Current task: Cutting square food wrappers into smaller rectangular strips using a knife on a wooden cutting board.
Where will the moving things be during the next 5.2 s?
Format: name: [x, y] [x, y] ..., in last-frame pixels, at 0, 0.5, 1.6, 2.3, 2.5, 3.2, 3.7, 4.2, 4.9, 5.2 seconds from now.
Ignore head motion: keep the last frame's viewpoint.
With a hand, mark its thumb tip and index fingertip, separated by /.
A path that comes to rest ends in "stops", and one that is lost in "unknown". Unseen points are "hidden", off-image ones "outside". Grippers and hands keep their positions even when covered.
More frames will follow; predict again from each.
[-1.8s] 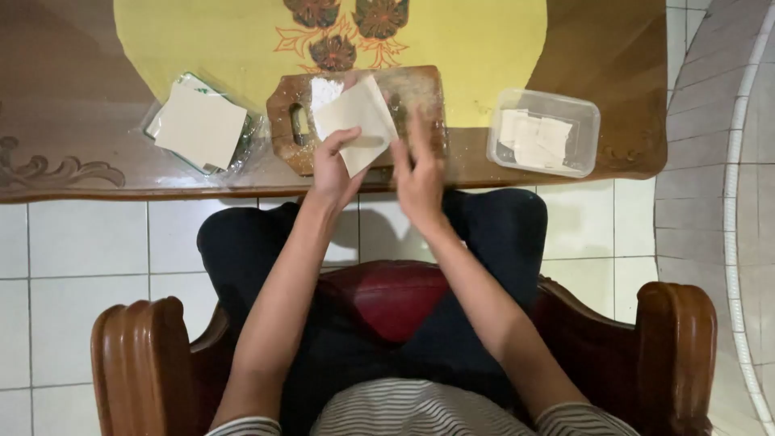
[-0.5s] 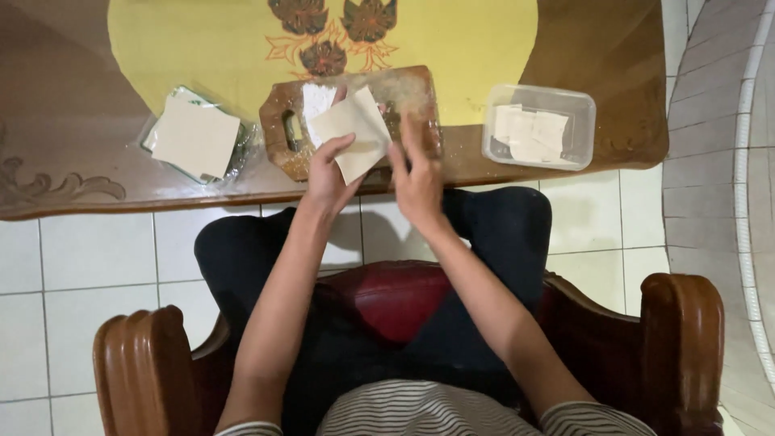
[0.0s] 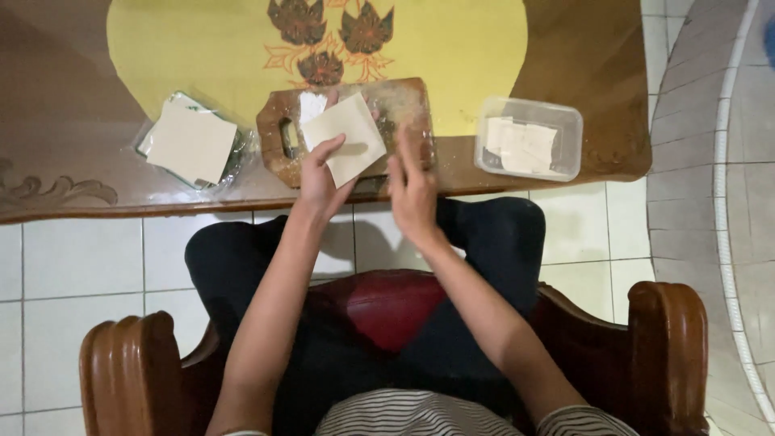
square cream food wrapper: [344, 138] [340, 132] [334, 132] [329, 128] [328, 128] [333, 132] [338, 132] [339, 135] stops
kitchen knife with dark handle: [383, 148] [388, 141] [360, 162] [349, 154] [372, 148] [350, 151] [383, 134] [368, 154] [380, 148] [373, 154]
left hand: [345, 112]/[357, 97] [333, 108]/[342, 93] [328, 107]/[342, 89] [322, 110]/[334, 89] [318, 105]/[331, 87] [322, 115]/[335, 99] [328, 112]/[343, 100] [333, 134]/[342, 118] [338, 143]/[348, 118] [343, 136]/[353, 114]
right hand: [387, 157]/[399, 120] [393, 149]/[403, 114] [366, 170]/[383, 131] [363, 172]/[381, 134] [376, 155]/[396, 121] [363, 171]/[386, 129] [392, 150]/[411, 115] [374, 168]/[390, 129] [379, 155]/[396, 113] [377, 158]/[396, 118]

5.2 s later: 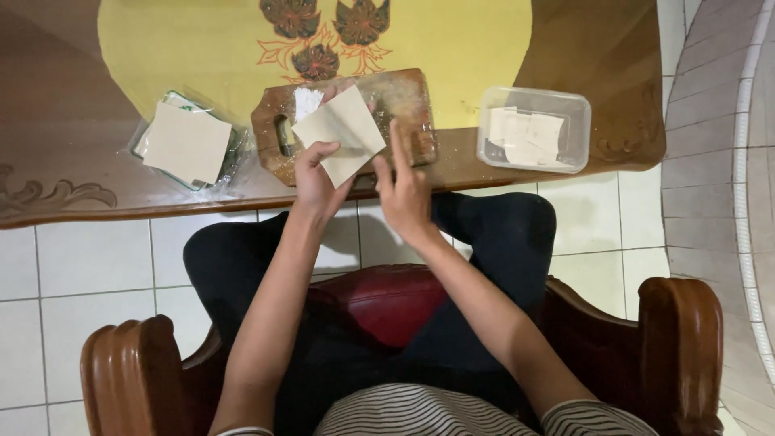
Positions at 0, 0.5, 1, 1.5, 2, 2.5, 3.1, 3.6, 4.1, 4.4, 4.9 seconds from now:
square cream food wrapper: [339, 134] [337, 132] [339, 135] [344, 135] [341, 134] [340, 136] [337, 132] [338, 135] [339, 137] [345, 140] [330, 151]
kitchen knife with dark handle: [369, 151] [394, 133] [379, 148] [383, 138] [384, 141] [368, 148] [385, 139] [372, 146] [403, 121] [416, 106] [385, 132]
left hand: [338, 133]/[349, 110] [335, 119]/[344, 97] [338, 119]/[346, 92] [344, 119]/[351, 95] [335, 116]/[347, 91] [336, 111]/[346, 89] [331, 113]/[341, 96] [336, 123]/[344, 110] [340, 134]/[335, 86] [341, 138]/[343, 86] [265, 116]/[317, 87]
right hand: [374, 155]/[393, 114] [403, 140]/[425, 106] [379, 155]/[403, 112] [389, 145]/[413, 107] [385, 148]/[409, 105] [371, 155]/[393, 111] [387, 149]/[410, 111] [375, 154]/[394, 119] [404, 134]/[420, 113] [399, 141]/[419, 114] [363, 180]/[398, 129]

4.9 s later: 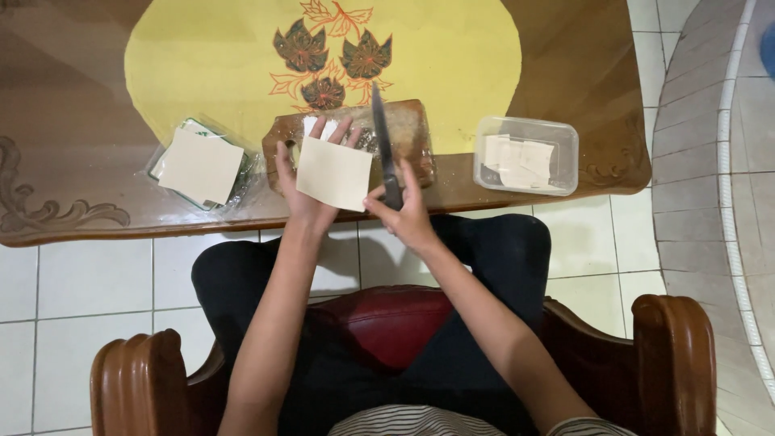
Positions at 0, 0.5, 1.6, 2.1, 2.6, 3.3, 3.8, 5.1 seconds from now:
square cream food wrapper: [334, 174] [334, 161] stops
kitchen knife with dark handle: [386, 157] [382, 160] [373, 174] [371, 159] [366, 175] [368, 168] [356, 174] [395, 141]
left hand: [275, 142]/[323, 116] [311, 133]/[335, 115] [322, 144]/[342, 122] [325, 146]/[341, 121] [323, 141]/[342, 118] [324, 157]/[325, 109] [324, 155]/[317, 108] [324, 154]/[323, 110]
right hand: [365, 202]/[398, 155] [357, 199]/[394, 157] [370, 178]/[391, 138] [377, 163]/[406, 125] [367, 177]/[388, 142] [375, 171]/[390, 152] [367, 189]/[381, 168] [385, 167]/[417, 135]

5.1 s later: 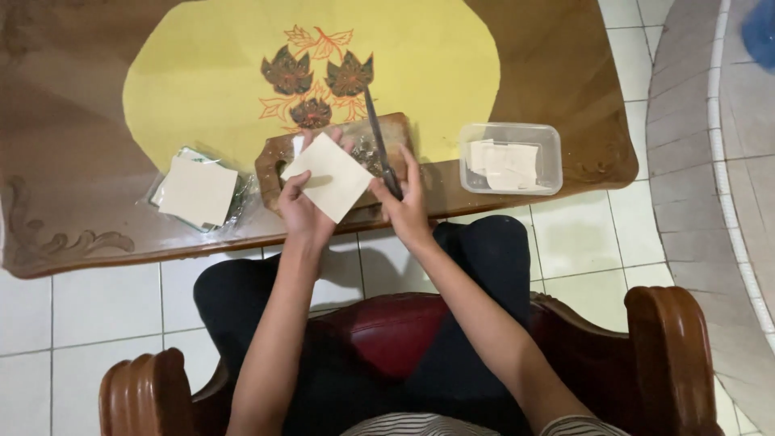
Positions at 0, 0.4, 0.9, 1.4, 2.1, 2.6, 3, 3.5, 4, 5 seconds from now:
square cream food wrapper: [327, 177] [334, 174] [325, 170] [319, 170] [317, 170] [323, 160] [316, 164] [317, 169] [322, 169] [332, 173]
kitchen knife with dark handle: [381, 155] [394, 141] [363, 167] [352, 181] [373, 170] [375, 172] [351, 183] [378, 172] [355, 188] [391, 172]
left hand: [313, 172]/[311, 130] [336, 178]/[350, 137] [324, 179]/[338, 136] [320, 161]/[335, 133] [318, 163]/[333, 136] [320, 150]/[336, 125] [310, 153]/[324, 118] [306, 161]/[319, 129] [316, 159]/[334, 129] [331, 180]/[341, 132]
right hand: [373, 180]/[402, 148] [368, 180]/[405, 145] [376, 180]/[399, 135] [366, 193]/[382, 158] [377, 174]/[395, 138] [380, 176]/[391, 140] [355, 183]/[369, 149] [385, 177]/[401, 145] [365, 196]/[376, 168] [388, 184]/[398, 162]

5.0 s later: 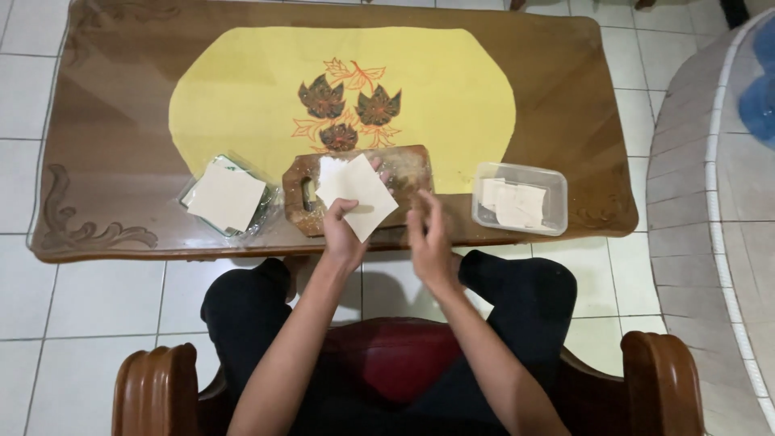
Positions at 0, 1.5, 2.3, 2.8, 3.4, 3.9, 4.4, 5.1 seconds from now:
square cream food wrapper: [357, 196] [393, 204] [381, 197] [369, 191] [368, 192] [364, 193] stops
kitchen knife with dark handle: [412, 201] [426, 203] [396, 231] [401, 214] [394, 208] [388, 212] [401, 197] [398, 199]
left hand: [357, 202]/[370, 160] [361, 189]/[400, 189] [366, 196]/[383, 185] [368, 208]/[380, 156] [366, 202]/[378, 180] [365, 192]/[380, 170] [364, 192]/[371, 170] [360, 191]/[373, 173]
right hand: [408, 212]/[418, 193] [399, 226]/[446, 193] [393, 236]/[413, 214] [405, 215]/[425, 182] [394, 211]/[417, 174] [390, 218]/[407, 182] [403, 209]/[422, 176] [401, 204]/[427, 171]

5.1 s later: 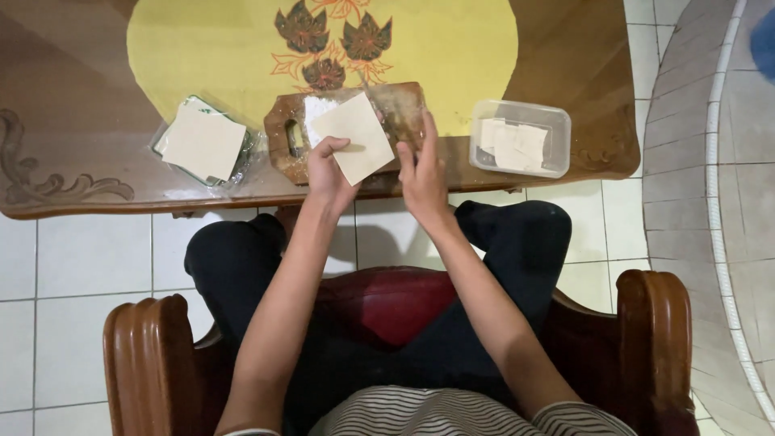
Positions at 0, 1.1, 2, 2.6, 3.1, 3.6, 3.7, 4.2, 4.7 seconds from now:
square cream food wrapper: [352, 137] [349, 135] [359, 140] [352, 135] [385, 131] [378, 140] [367, 132] [360, 130] [359, 129]
kitchen knife with dark handle: [392, 136] [400, 140] [396, 151] [412, 125] [459, 104] [453, 97] [426, 111] [387, 143] [386, 135]
left hand: [350, 129]/[364, 110] [346, 132]/[359, 117] [362, 137]/[375, 124] [350, 130]/[347, 90] [356, 127]/[374, 93] [363, 138]/[369, 130] [358, 134]/[367, 119] stops
right hand: [396, 141]/[424, 103] [412, 146]/[425, 111] [398, 152]/[416, 119] [410, 146]/[421, 131] [423, 132]/[454, 106] [433, 121]/[462, 93] [434, 132]/[448, 109] [390, 150]/[416, 113] [387, 138]/[410, 97]

